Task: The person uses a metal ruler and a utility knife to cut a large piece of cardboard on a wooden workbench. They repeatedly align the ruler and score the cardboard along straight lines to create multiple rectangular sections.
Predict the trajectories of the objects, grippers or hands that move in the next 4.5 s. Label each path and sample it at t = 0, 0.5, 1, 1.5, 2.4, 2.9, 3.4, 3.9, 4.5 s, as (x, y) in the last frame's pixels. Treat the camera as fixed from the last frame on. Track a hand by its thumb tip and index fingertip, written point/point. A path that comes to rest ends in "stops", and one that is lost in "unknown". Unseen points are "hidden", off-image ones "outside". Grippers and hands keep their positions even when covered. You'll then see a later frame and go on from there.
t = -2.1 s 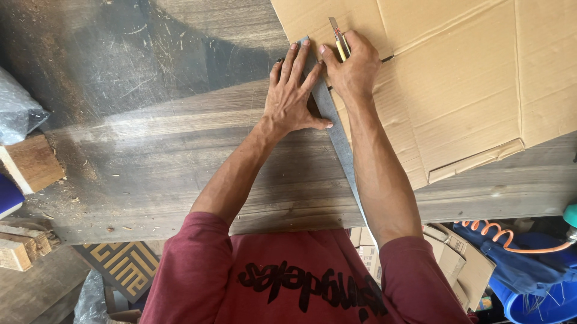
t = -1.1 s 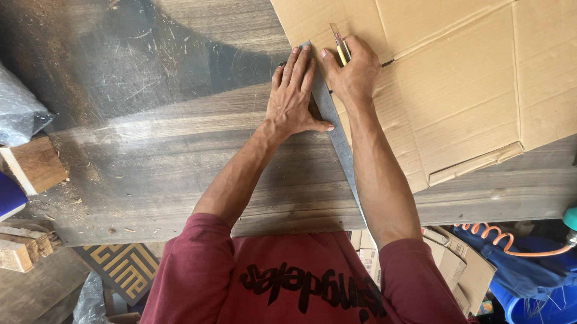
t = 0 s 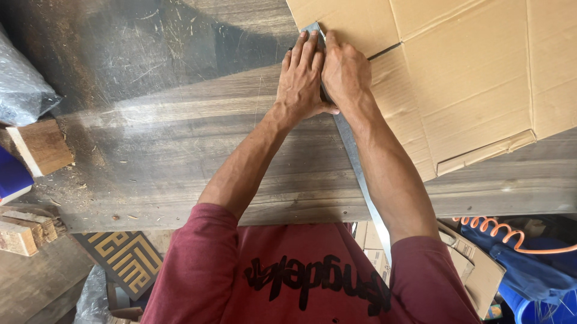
long metal ruler: (350, 146) (351, 148) (352, 151) (354, 157) (358, 170) (358, 173) (359, 178) (361, 183) (360, 186)
yellow and black utility knife: (325, 38) (327, 45) (330, 58) (337, 76) (340, 94) (345, 111) (352, 130) (353, 130) (361, 154)
left hand: (338, 115)/(323, 43) (336, 114)/(323, 43) (337, 112)/(321, 67) (336, 107)/(325, 69) (334, 113)/(329, 94) (338, 121)/(332, 94) (336, 121)/(331, 102) (347, 144)/(337, 110) (341, 135)/(340, 123)
right hand: (326, 52)/(333, 32) (329, 60)/(336, 42) (337, 76)/(339, 53) (337, 89)/(344, 72) (343, 109)/(347, 93) (351, 124)/(350, 107) (363, 145)/(357, 125) (360, 145)/(356, 128) (367, 169)/(360, 152)

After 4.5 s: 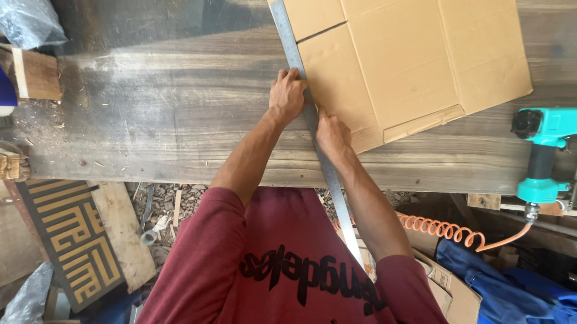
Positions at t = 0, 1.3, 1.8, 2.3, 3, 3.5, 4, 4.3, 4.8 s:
yellow and black utility knife: (318, 112) (329, 143) (330, 148) (364, 158) (339, 165) (333, 144) (330, 144) (331, 146) (333, 155)
left hand: (306, 103)/(305, 91) (320, 141)/(313, 116) (320, 139)/(312, 115) (318, 144)/(321, 111) (314, 160)/(314, 115) stops
right hand: (323, 124)/(319, 112) (329, 156)/(329, 144) (331, 159)/(331, 148) (354, 161)/(356, 162) (327, 170)/(337, 171) (332, 148)/(335, 144) (329, 151)/(333, 146) (330, 153)/(335, 145) (334, 164)/(337, 156)

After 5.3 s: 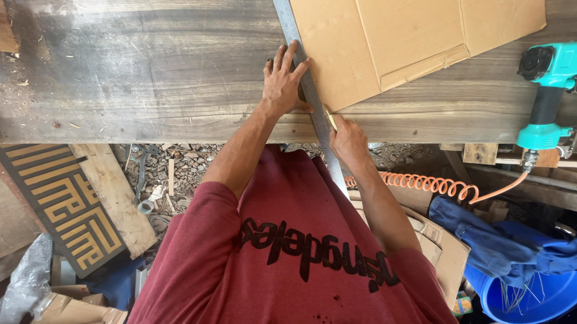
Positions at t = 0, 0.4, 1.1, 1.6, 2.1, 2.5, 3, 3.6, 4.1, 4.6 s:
long metal ruler: (316, 108) (314, 109) (314, 94) (316, 66) (341, 46) (349, 38) (356, 41) (350, 42) (323, 36) (302, 46)
yellow and black utility knife: (333, 122) (345, 122) (318, 113) (319, 86) (342, 68) (350, 65) (357, 63) (354, 62) (329, 62) (310, 65)
large flattened cardboard sheet: (409, 9) (409, 9) (409, 9) (409, 9) outside outside outside outside outside outside
left hand: (311, 113)/(309, 61) (310, 114)/(308, 61) (308, 110)/(310, 59) (318, 87)/(296, 32) (305, 22)/(284, 25) (301, 12)/(284, 15) (306, 32)/(302, 36) (290, 23)/(280, 17) outside outside
right hand: (332, 129)/(334, 122) (336, 127)/(341, 128) (313, 123)/(325, 117) (313, 92)/(325, 75) (338, 74)/(351, 63) (344, 69)/(358, 58) (351, 66)/(368, 54) (343, 65)/(358, 52) (320, 63)/(336, 50) (301, 69)/(315, 54)

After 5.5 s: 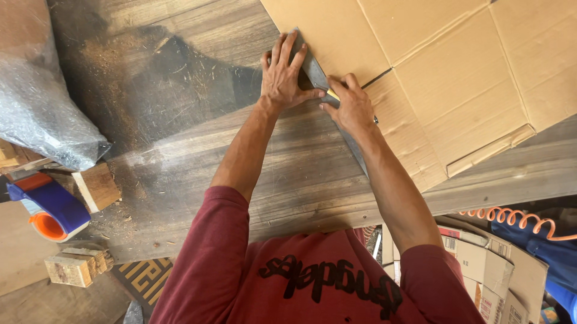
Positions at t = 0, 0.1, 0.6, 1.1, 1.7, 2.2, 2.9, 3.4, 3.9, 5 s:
long metal ruler: (350, 141) (350, 140) (349, 134) (347, 131) (348, 131) (348, 131) (350, 131) (348, 132) (349, 135) (330, 100)
yellow and black utility knife: (334, 95) (334, 94) (331, 93) (332, 93) (332, 93) (332, 93) (333, 92) (336, 90) (349, 99) (331, 114)
right hand: (319, 110)/(328, 79) (320, 108)/(328, 78) (321, 99)/(325, 75) (321, 99)/(324, 75) (322, 98)/(324, 74) (320, 98)/(324, 74) (321, 100)/(324, 76) (321, 97)/(325, 71) (328, 110)/(342, 96) (330, 112)/(333, 109)

